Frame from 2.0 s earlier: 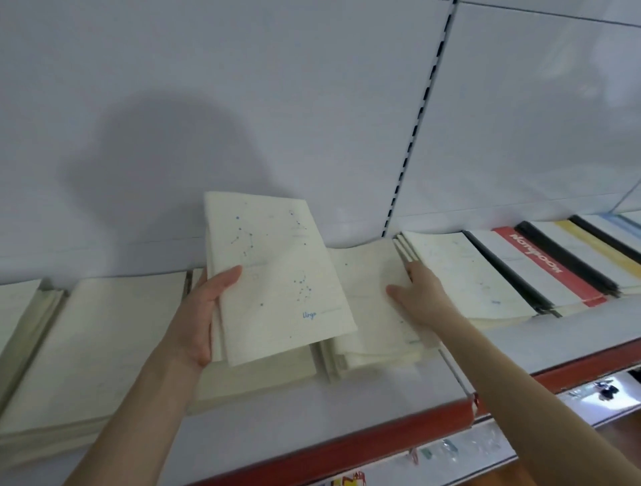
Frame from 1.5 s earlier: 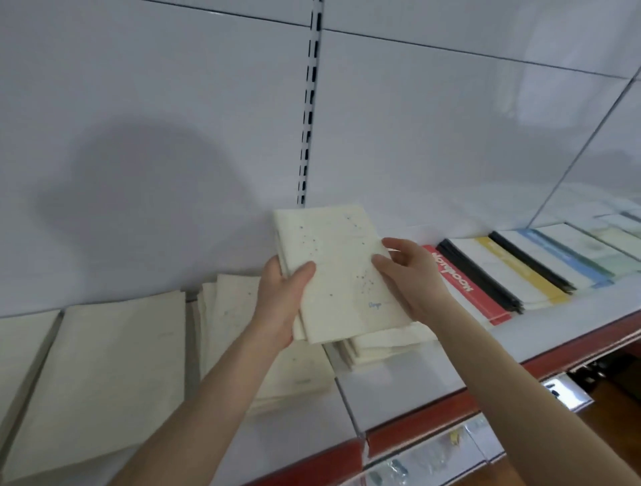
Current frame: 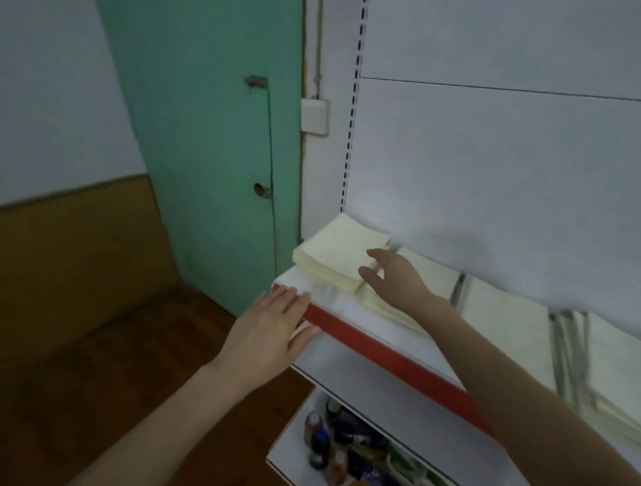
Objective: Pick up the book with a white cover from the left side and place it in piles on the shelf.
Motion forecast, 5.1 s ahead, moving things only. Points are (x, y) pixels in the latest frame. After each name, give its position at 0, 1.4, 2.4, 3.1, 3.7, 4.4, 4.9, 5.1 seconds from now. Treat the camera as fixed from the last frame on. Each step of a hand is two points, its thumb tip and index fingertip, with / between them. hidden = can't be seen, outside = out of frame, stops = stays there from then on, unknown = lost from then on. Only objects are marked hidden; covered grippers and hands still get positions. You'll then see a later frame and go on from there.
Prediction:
white notebooks with teal Cancer print: (340, 248) (266, 255) (258, 248) (231, 251) (223, 253) (276, 265) (316, 248) (316, 241)
white notebook with pink constellation print: hidden hidden hidden (332, 243) (264, 251) (315, 282) (408, 268) (407, 275)
left hand: (320, 315)/(301, 311) (252, 244)/(260, 244) (229, 213)/(256, 238) (212, 237)/(226, 244) (235, 236)/(252, 252) (283, 260)/(305, 267) (304, 232)/(314, 236) (299, 228)/(307, 231)
right hand: (361, 266)/(367, 247) (263, 255)/(275, 248) (304, 228)/(304, 226) (300, 250)/(310, 242) (228, 266)/(234, 274) (335, 286)/(331, 299) (433, 270)/(427, 278) (430, 268)/(426, 279)

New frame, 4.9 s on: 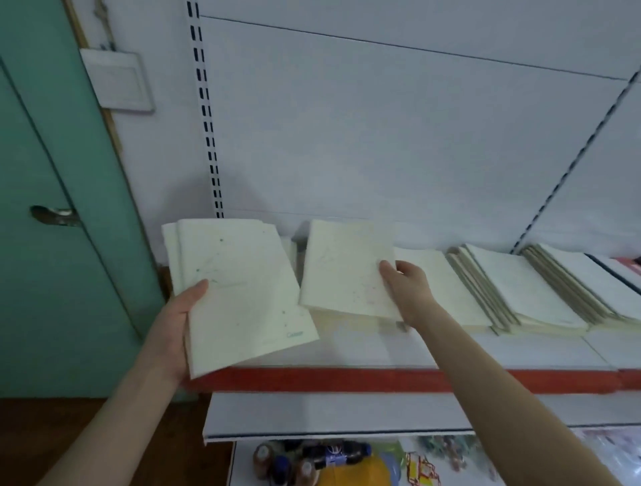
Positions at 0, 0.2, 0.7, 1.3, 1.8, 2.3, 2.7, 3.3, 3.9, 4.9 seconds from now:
white notebooks with teal Cancer print: (240, 294) (233, 283) (303, 276) (436, 281) (536, 277) (524, 283) stops
bunch of white notebooks with pink print: hidden hidden hidden hidden hidden hidden (272, 268) (232, 277) (147, 352) (116, 356)
left hand: (214, 280)/(230, 278) (200, 276)/(215, 275) (278, 269)/(287, 263) (413, 268)/(417, 264) (500, 269)/(512, 257) (525, 271)/(487, 253) (360, 292)/(331, 300) (173, 362)/(164, 325) (136, 333)/(153, 332) (96, 338)/(127, 335)
right hand: (381, 263)/(376, 272) (366, 257)/(364, 270) (375, 258)/(369, 259) (473, 271)/(465, 260) (564, 267)/(555, 268) (511, 244)/(505, 240) (369, 237)/(367, 225) (218, 311)/(223, 288) (139, 406)/(135, 381) (122, 418)/(117, 398)

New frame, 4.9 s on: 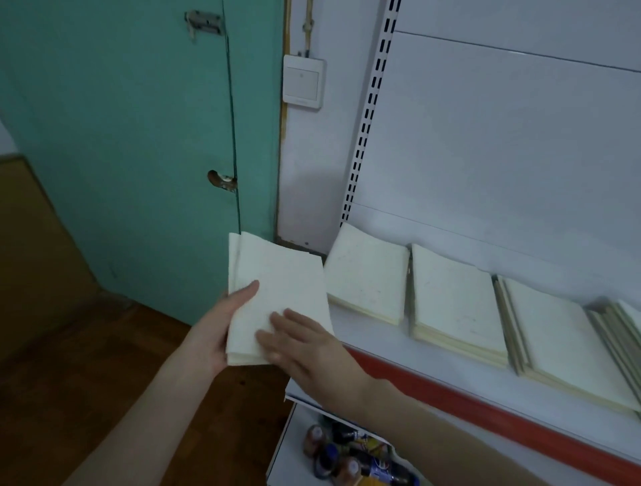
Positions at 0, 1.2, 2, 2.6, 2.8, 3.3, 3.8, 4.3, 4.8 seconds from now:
bunch of white notebooks with pink print: (278, 299) (264, 301) (457, 312) (463, 297) stops
white notebook with pink constellation print: hidden hidden (361, 271) (361, 271) (361, 271) (361, 271) (367, 270) (304, 304) (259, 291)
left hand: (263, 281)/(274, 286) (245, 291)/(250, 281) (423, 292)/(423, 287) (438, 284)/(424, 269) (437, 285)/(426, 269) (416, 309)/(397, 288) (276, 326)/(271, 301) (288, 278)/(302, 296) (240, 273)/(249, 284)
right hand: (273, 347)/(263, 332) (221, 359)/(238, 319) (491, 311)/(487, 305) (484, 301)/(493, 286) (484, 304)/(485, 298) (463, 270)/(469, 256) (332, 293)/(344, 280) (288, 332)/(286, 317) (350, 290)/(354, 288)

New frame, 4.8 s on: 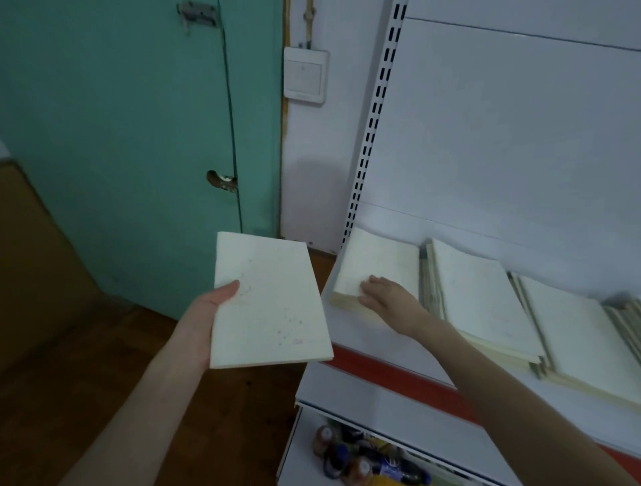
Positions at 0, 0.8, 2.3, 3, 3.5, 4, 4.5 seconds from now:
white notebook with pink constellation print: (268, 301) (263, 319) (371, 314) (496, 294) (507, 286) (481, 301) hidden
white notebooks with faint yellow print: (379, 269) (275, 303) (445, 324) (579, 339) (591, 337) stops
left hand: (248, 284)/(258, 295) (254, 293)/(264, 298) (394, 295)/(413, 304) (480, 275)/(481, 267) (482, 266)/(471, 254) (445, 282)/(432, 272) (299, 312)/(299, 294)
right hand: (361, 295)/(365, 291) (346, 298)/(358, 271) (496, 325)/(489, 336) (623, 339)/(622, 330) (547, 292)/(544, 276) (511, 282)/(511, 264) (344, 308)/(356, 274)

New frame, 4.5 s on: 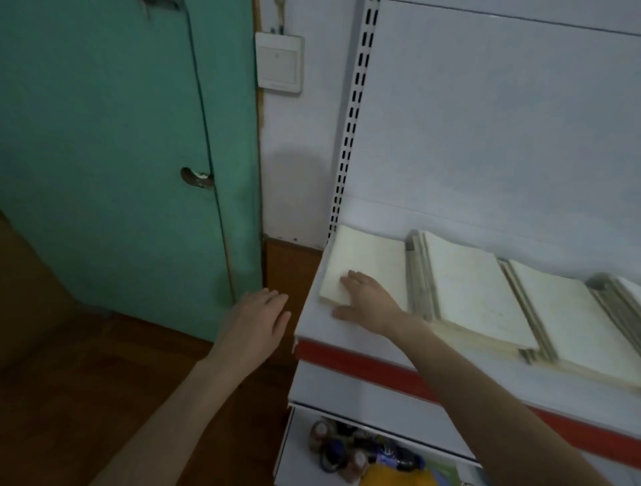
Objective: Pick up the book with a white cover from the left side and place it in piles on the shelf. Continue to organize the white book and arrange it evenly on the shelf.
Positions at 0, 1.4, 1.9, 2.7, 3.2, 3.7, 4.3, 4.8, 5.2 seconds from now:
bunch of white notebooks with faint yellow print: (368, 268) (264, 272) (266, 284) (263, 282) (259, 285) (292, 283) (468, 280) (602, 307) (577, 323)
left hand: (285, 314)/(285, 294) (245, 267)/(252, 267) (242, 265)/(258, 271) (241, 288)/(247, 288) (233, 274)/(246, 283) (271, 293)/(282, 295) (457, 266)/(461, 264) (587, 293)/(560, 275) (556, 313)/(545, 285)
right hand: (332, 307)/(343, 270) (338, 303)/(346, 273) (368, 257)/(359, 256) (319, 285)/(326, 264) (361, 251)/(355, 246) (290, 307)/(288, 301) (522, 287)/(531, 272) outside (613, 328)/(610, 333)

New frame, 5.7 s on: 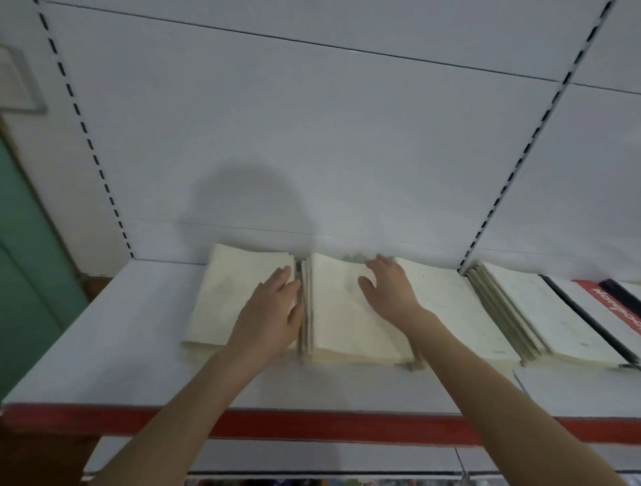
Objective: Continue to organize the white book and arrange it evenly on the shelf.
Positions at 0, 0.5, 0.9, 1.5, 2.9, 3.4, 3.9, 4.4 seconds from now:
thick stack of white notebooks: (240, 299) (242, 300) (241, 299) (207, 299) (177, 288) (192, 291) (195, 290) (199, 288)
left hand: (301, 294)/(299, 271) (221, 293)/(210, 283) (220, 295)/(214, 275) (186, 280)/(180, 268) (160, 318)/(148, 269) (158, 365)/(148, 286) (165, 348)/(157, 283) (168, 336)/(163, 274)
right hand: (362, 274)/(367, 262) (263, 281)/(285, 270) (254, 283)/(284, 275) (224, 281)/(261, 269) (201, 318)/(220, 296) (214, 366)/(236, 296) (213, 356)/(238, 293) (222, 344)/(242, 291)

